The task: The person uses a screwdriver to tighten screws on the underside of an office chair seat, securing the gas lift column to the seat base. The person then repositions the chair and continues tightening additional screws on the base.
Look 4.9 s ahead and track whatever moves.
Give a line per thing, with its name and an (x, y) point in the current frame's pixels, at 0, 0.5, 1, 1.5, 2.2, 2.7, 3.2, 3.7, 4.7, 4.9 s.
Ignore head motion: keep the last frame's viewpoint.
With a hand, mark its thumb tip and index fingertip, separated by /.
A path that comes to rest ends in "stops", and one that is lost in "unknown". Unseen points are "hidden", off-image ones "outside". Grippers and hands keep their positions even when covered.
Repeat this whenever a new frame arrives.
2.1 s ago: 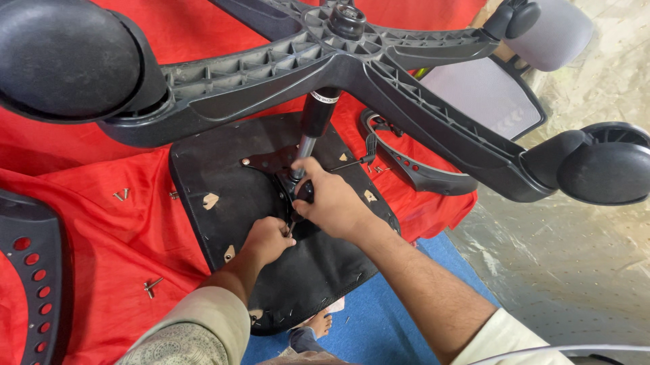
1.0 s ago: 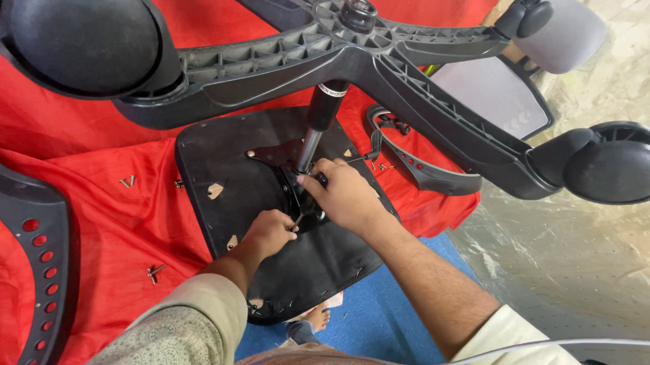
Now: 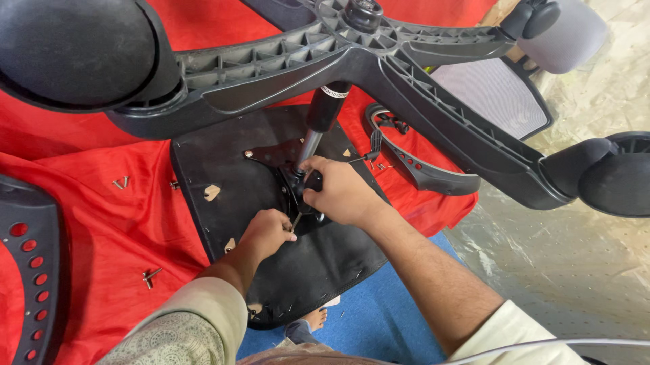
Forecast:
right hand: (304, 193)/(302, 168) (301, 193)/(302, 172) (292, 180)/(304, 172) (309, 199)/(311, 181) (305, 195)/(311, 170) (314, 197)/(306, 175) (298, 194)/(303, 174) (311, 195)/(307, 168) (299, 206)/(294, 183) (283, 190)/(295, 171)

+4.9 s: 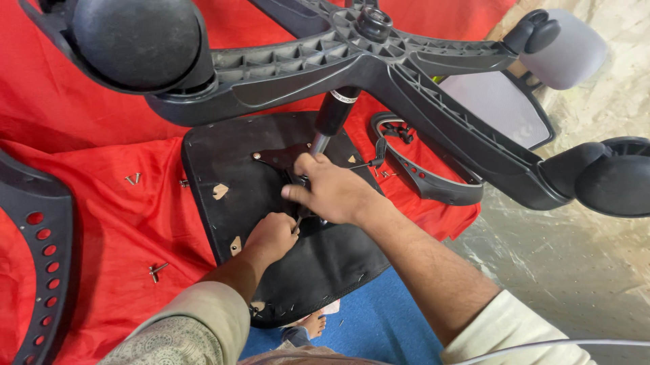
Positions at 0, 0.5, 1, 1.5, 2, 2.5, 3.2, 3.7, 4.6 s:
right hand: (290, 194)/(301, 177) (305, 206)/(306, 183) (308, 204)/(305, 188) (309, 194)/(316, 183) (299, 209)/(312, 187) (320, 203)/(322, 182) (315, 205)/(318, 182) (297, 197)/(307, 179) (306, 201)/(309, 178)

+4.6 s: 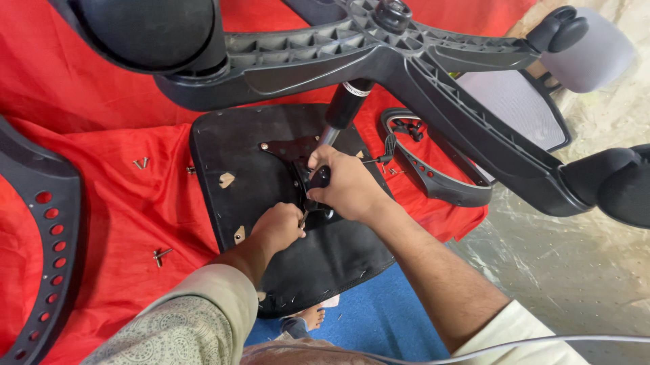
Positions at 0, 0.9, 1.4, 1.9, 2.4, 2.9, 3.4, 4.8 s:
black-handled screwdriver: (313, 194) (315, 195) (321, 193) (346, 185) (345, 182) (292, 197) (273, 196) (341, 210)
office chair seat with wheeled base: (333, 128) (333, 128) (333, 128) (333, 128) (333, 128) (333, 128) (333, 128) (348, 154)
small metal screw: hidden hidden hidden (295, 212) hidden hidden hidden (173, 244)
left hand: (302, 235)/(299, 228) (302, 233)/(301, 229) (304, 226)/(298, 219) (305, 218)/(297, 211) (290, 193)/(282, 201) (192, 215)/(182, 220) (171, 231)/(168, 230) (258, 226)/(255, 209)
right hand: (311, 195)/(315, 171) (310, 193)/(312, 169) (323, 184)/(332, 168) (351, 173)/(362, 170) (360, 156)/(368, 160) (299, 172)/(308, 171) (283, 174)/(293, 174) (358, 188)/(365, 192)

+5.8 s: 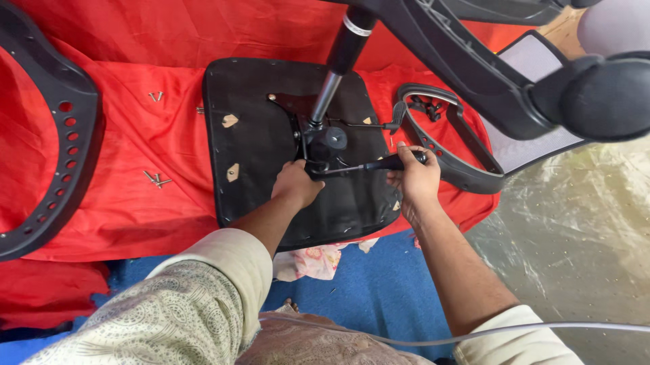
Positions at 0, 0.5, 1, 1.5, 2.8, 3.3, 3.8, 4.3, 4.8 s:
black-handled screwdriver: (376, 165) (396, 161) (399, 155) (407, 144) (407, 86) (387, 62) (376, 47) (366, 40) (338, 40)
office chair seat with wheeled base: (335, 74) (322, 66) (328, 67) (328, 62) (345, 75) (352, 56) stops
left hand: (322, 184)/(306, 165) (329, 155)/(284, 129) (327, 148)/(287, 122) (331, 142)/(291, 118) (329, 129)/(314, 113) (342, 124)/(338, 114) (340, 93)/(335, 73) (329, 88)/(320, 64) (317, 88)/(312, 72)
right hand: (401, 142)/(406, 150) (418, 141)/(423, 147) (418, 137)/(423, 143) (425, 127)/(429, 131) (417, 63)/(423, 66) (389, 52)/(395, 44) (380, 36)/(382, 20) (371, 26)/(373, 8) (357, 27)/(359, 10)

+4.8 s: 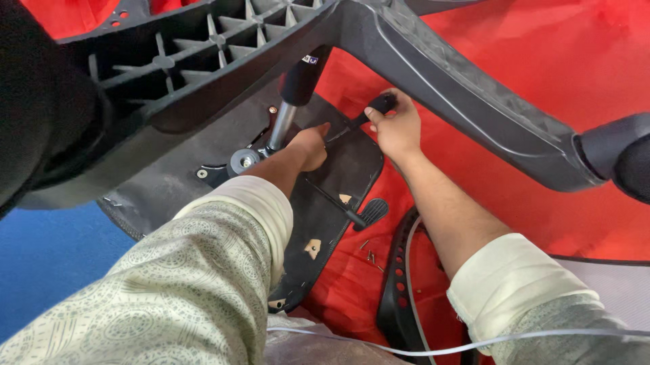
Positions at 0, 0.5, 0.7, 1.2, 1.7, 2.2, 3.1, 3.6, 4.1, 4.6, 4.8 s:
black-handled screwdriver: (359, 121) (353, 122) (351, 122) (347, 126) (344, 123) stops
left hand: (321, 155)/(332, 141) (309, 126)/(327, 136) (335, 154)/(340, 159) (316, 158)/(335, 149) (340, 135)/(343, 128) (342, 129)/(342, 122) (343, 132)/(340, 119) (337, 137)/(336, 125) (335, 134)/(336, 125) (342, 137)/(334, 123) (344, 138)/(337, 127)
right hand: (367, 111)/(381, 97) (358, 110)/(370, 98) (356, 109)/(369, 96) (350, 111)/(361, 96) (342, 117)/(352, 98) (342, 115)/(355, 98) (346, 113)/(352, 95) (346, 119)/(348, 97) (338, 116)/(349, 102) (338, 114)/(338, 96) (340, 114)/(343, 99)

